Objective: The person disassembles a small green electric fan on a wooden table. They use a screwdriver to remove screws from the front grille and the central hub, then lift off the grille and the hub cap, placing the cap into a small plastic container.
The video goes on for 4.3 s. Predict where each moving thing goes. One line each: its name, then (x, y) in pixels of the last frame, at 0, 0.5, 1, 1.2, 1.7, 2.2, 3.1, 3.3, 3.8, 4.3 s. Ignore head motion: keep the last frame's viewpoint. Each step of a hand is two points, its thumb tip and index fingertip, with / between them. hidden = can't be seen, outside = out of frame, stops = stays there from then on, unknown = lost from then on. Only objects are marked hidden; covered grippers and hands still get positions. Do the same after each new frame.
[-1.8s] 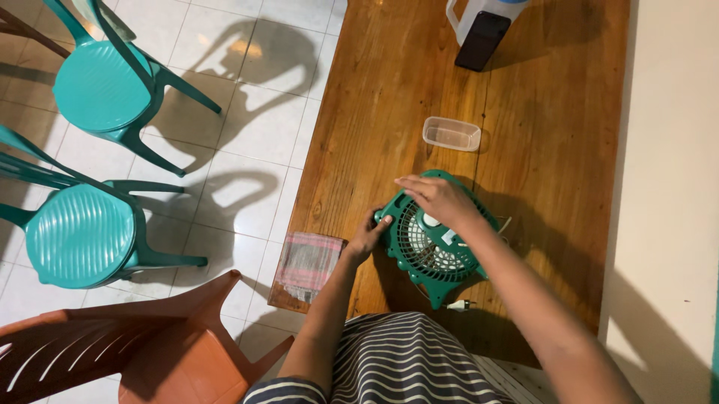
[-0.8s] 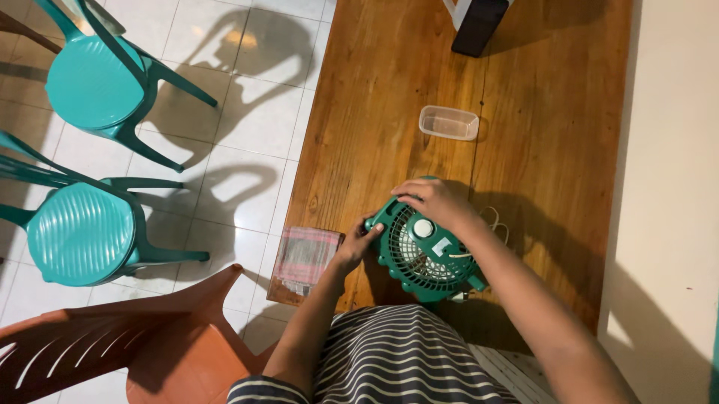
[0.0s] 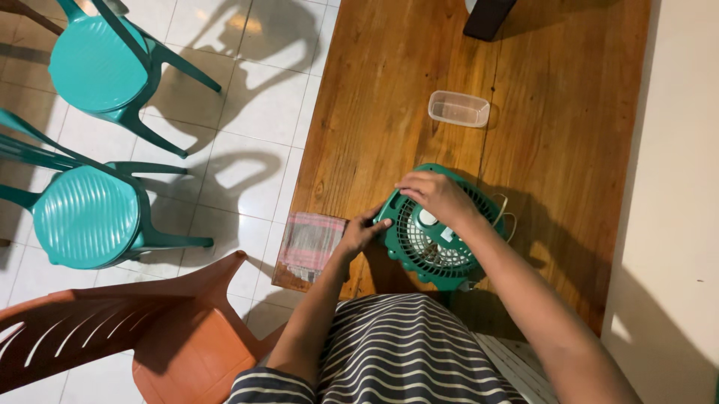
left hand: (389, 221)/(386, 202) (390, 219)/(388, 199) (388, 218)/(385, 201) (389, 218)/(385, 200) (394, 220)/(385, 200) (379, 252)/(376, 249) (385, 245)/(391, 243) stops
right hand: (402, 194)/(398, 186) (396, 191)/(390, 181) (400, 192)/(396, 182) (402, 186)/(395, 175) (399, 190)/(394, 181) (395, 191)/(392, 183) (399, 180)/(393, 166) (399, 181)/(395, 172) (401, 182)/(392, 171) (397, 181)/(389, 163)

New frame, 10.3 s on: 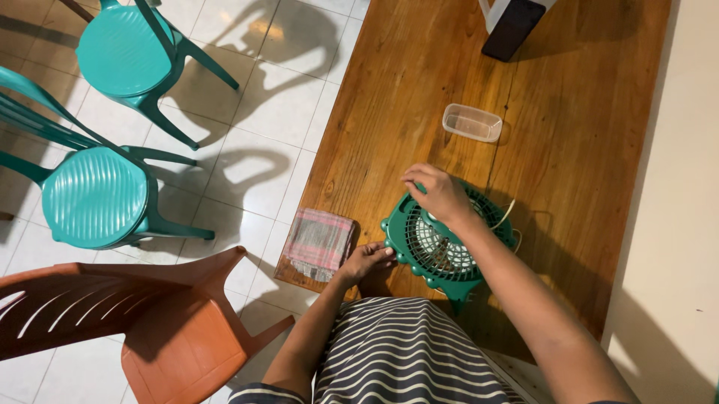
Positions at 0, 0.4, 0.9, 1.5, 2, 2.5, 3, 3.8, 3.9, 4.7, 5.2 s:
thin screwdriver: hidden (410, 179) (410, 182) hidden hidden hidden hidden (516, 203) (524, 213) (535, 269) (574, 291)
small dark screw: hidden hidden hidden hidden hidden hidden hidden hidden hidden (460, 239) (442, 245)
left hand: (388, 249)/(395, 249) (388, 250)/(394, 249) (388, 250)/(394, 249) (388, 250)/(395, 249) (388, 250)/(394, 250) (389, 250)/(394, 251) (389, 250)/(394, 253) (383, 196)/(419, 191) (387, 188)/(437, 175) (420, 181)/(476, 161) (429, 188)/(475, 168)
right hand: (407, 185)/(405, 179) (407, 185)/(404, 169) (412, 184)/(403, 174) (406, 189)/(406, 182) (409, 190)/(402, 181) (416, 189)/(409, 179) (429, 186)/(425, 171) (542, 215)/(556, 205) (555, 228)/(571, 221) (573, 290)/(588, 286) (614, 298)/(633, 294)

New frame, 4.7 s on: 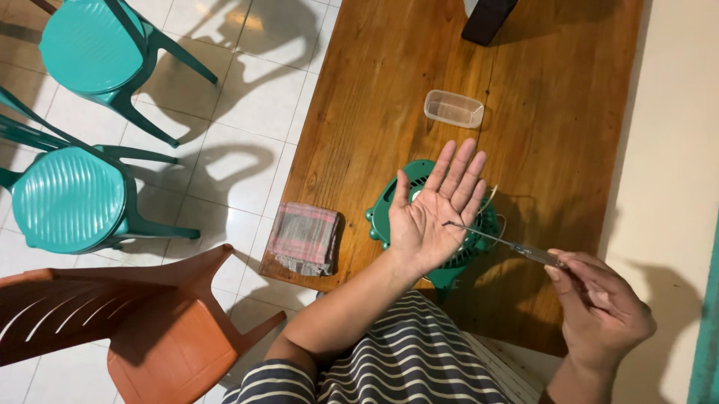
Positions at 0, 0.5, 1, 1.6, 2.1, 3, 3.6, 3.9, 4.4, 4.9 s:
thin screwdriver: (517, 248) (554, 268) hidden hidden hidden hidden hidden hidden hidden hidden
small dark screw: (447, 223) (429, 229) (436, 238) hidden hidden hidden (453, 122) stops
left hand: (399, 164)/(454, 141) (409, 170)/(454, 148) (410, 176)/(461, 152) (406, 183)/(471, 170) (456, 245)/(462, 228) (417, 229)/(419, 205) (370, 239)/(373, 220) (373, 232)/(366, 215) (371, 227)/(366, 216) (372, 219)/(365, 208)
right hand: (555, 267)/(569, 262) (593, 272)/(612, 267) (482, 254)/(466, 241) (454, 244)/(461, 233) (477, 241)/(489, 232) (476, 142)/(480, 138) (482, 123)/(483, 118) (523, 193)/(525, 186) (519, 269)/(523, 254) (462, 273)/(475, 260)

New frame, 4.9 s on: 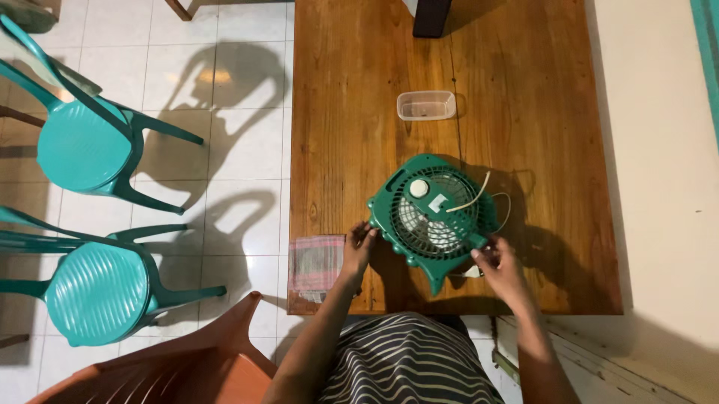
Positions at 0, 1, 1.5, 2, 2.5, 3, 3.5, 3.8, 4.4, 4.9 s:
small green electric fan: (431, 218) (453, 218) (451, 206) (449, 207) (445, 217) (436, 220) stops
left hand: (373, 228)/(364, 219) (422, 214)/(401, 187) (431, 226)/(408, 184) (435, 228)/(411, 185) (433, 229)/(411, 187) (430, 226)/(409, 186) (428, 225)/(408, 186) (429, 226)/(409, 187) (429, 225)/(408, 186) (429, 226)/(419, 192)
right hand: (474, 252)/(483, 236) (497, 205)/(496, 193) (438, 206)/(443, 188) (438, 206)/(439, 188) (437, 208)/(439, 186) (438, 204)/(432, 185) (435, 205)/(438, 191) (439, 204)/(431, 182) stops

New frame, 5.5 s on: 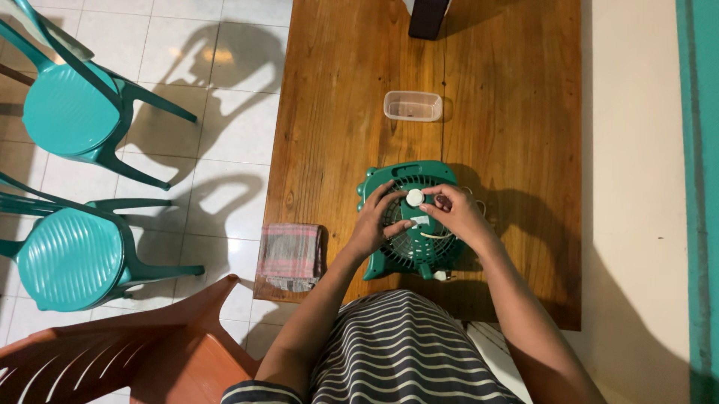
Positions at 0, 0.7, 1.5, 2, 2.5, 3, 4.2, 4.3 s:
thin screwdriver: (442, 202) (440, 203) (440, 202) (441, 203) (442, 204) (443, 203) (489, 192) (487, 195)
left hand: (412, 227)/(403, 193) (412, 228)/(404, 193) (413, 228)/(406, 192) (413, 229)/(407, 193) (413, 229)/(405, 197) (413, 230)/(408, 192) (430, 217)/(415, 185) (428, 219)/(417, 188)
right hand: (421, 207)/(423, 193) (420, 207)/(421, 190) (420, 206)/(422, 192) (422, 208)/(422, 191) (420, 209)/(418, 186) (421, 209)/(425, 194) (487, 195)/(477, 183) (480, 197)/(470, 192)

